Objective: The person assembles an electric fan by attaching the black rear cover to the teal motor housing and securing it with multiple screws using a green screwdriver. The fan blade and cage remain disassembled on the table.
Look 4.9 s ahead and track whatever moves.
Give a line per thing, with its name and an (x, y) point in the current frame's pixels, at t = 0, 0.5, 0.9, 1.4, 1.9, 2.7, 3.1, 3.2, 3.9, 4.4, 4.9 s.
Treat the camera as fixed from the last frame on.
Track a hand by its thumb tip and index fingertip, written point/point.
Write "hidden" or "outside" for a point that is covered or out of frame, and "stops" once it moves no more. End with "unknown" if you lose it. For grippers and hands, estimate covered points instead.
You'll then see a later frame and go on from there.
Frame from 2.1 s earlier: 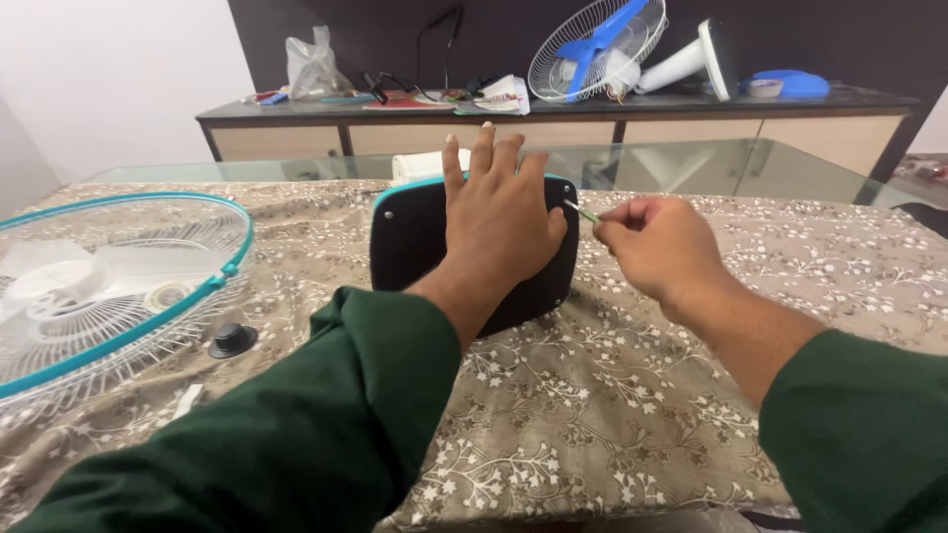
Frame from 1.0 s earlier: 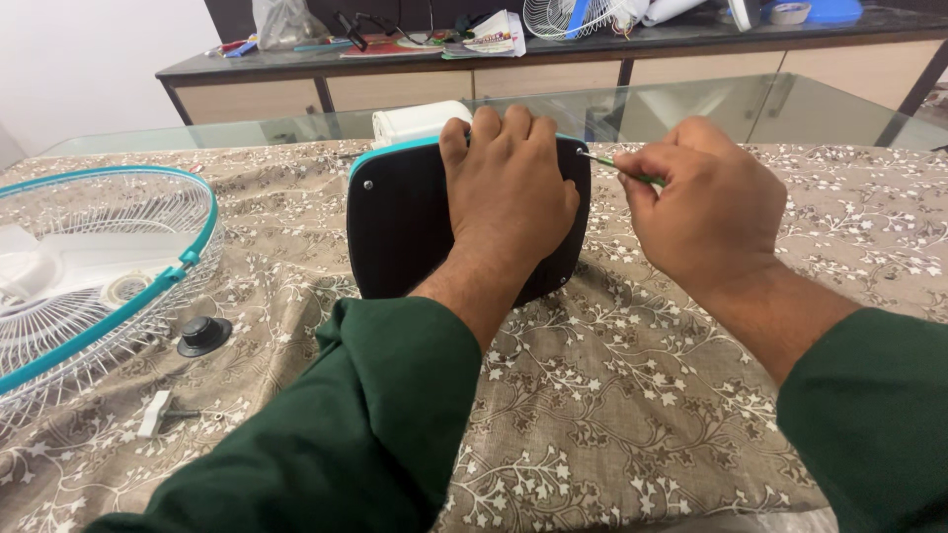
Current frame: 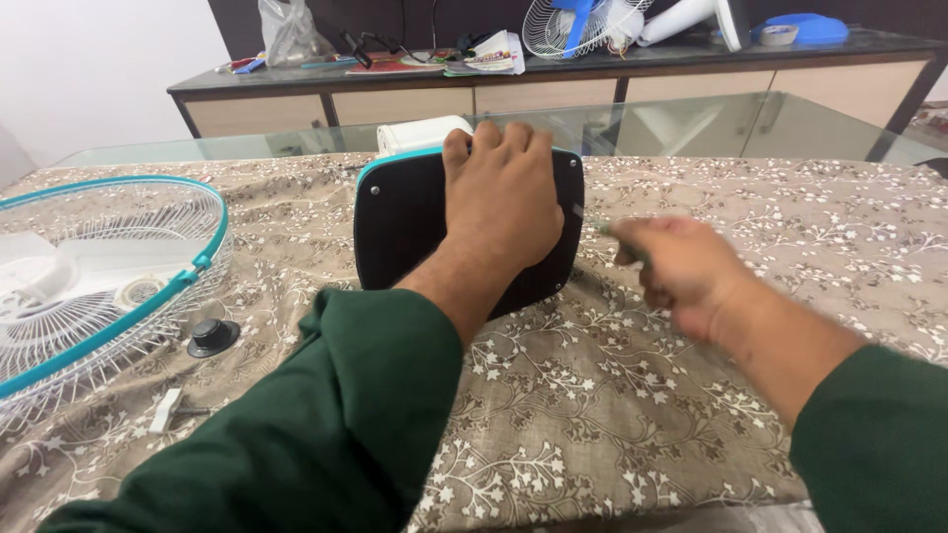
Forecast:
green screwdriver: (615, 235) (611, 317) (601, 322) (582, 299) (599, 320) (423, 373) (420, 376) (417, 376) (416, 370) stops
left hand: (549, 203)/(540, 138) (409, 233)/(316, 198) (405, 304)/(388, 273) (387, 291)/(397, 270) (389, 297)/(403, 284) (367, 285)/(397, 284) (369, 285)/(399, 283) (370, 285)/(399, 283) (374, 289)/(400, 296) stops
right hand: (616, 233)/(616, 244) (599, 322)/(599, 301) (592, 325)/(592, 304) (589, 306)/(596, 304) (593, 299)/(588, 311) (431, 375)/(433, 363) (429, 376)/(435, 368) (425, 375)/(433, 367) (426, 356)/(431, 366) (430, 361)/(430, 367) (425, 372)/(434, 364)

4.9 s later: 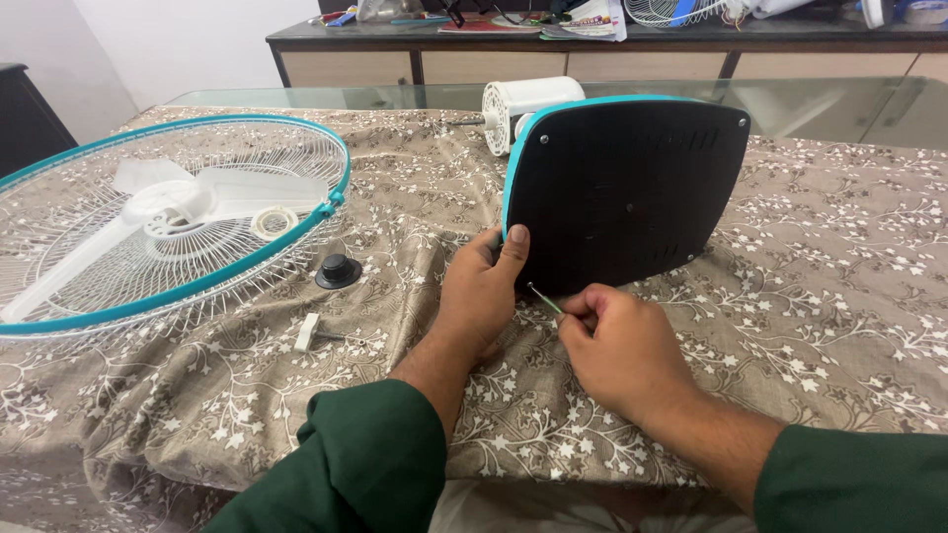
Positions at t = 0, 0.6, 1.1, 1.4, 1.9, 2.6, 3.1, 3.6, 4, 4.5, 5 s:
teal fan body with black base plate and white motor: (618, 191) (616, 191) (615, 191) (625, 186) (615, 193) (616, 193) (696, 122) (714, 137) (687, 138) (687, 148) (724, 143)
green screwdriver: (564, 314) (562, 310) (566, 314) (596, 317) (898, 270) outside outside stops
left hand: (522, 226)/(534, 241) (521, 227)/(535, 238) (520, 227)/(535, 240) (522, 227)/(532, 237) (538, 245)/(537, 235) (547, 249)/(531, 234) (641, 178)/(611, 175) (704, 253)/(693, 207) (519, 138)/(493, 119) (509, 102)/(496, 138) (507, 88)/(485, 100)
right hand: (565, 320)/(569, 314) (562, 312)/(566, 315) (559, 298)/(569, 308) (574, 294)/(573, 311) (889, 285)/(874, 257) outside (802, 277)/(826, 251) (697, 248)/(770, 190) (681, 265)/(773, 204) (670, 279)/(771, 210) (748, 251)/(804, 218)

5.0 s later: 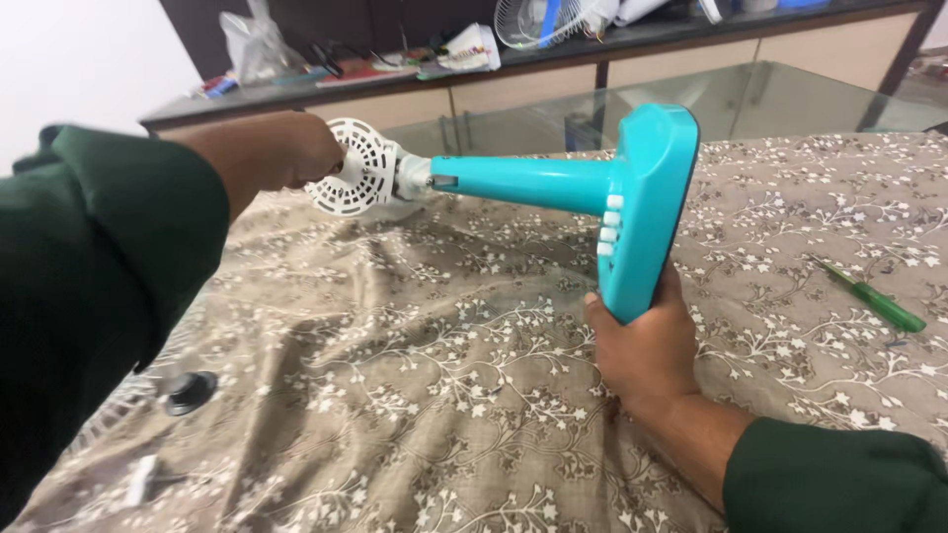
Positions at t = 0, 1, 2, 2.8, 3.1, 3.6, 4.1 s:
teal fan body with black base plate and white motor: (555, 185) (603, 215) (639, 218) (617, 230) (607, 236) stops
left hand: (345, 159)/(326, 174) (359, 114)/(328, 131) (458, 302)/(364, 245) (377, 353)/(289, 298) (186, 388)/(187, 383) outside/(22, 521) outside/(166, 512)
right hand: (593, 297)/(640, 252) (715, 196)/(774, 169) (728, 246)/(820, 226) unknown

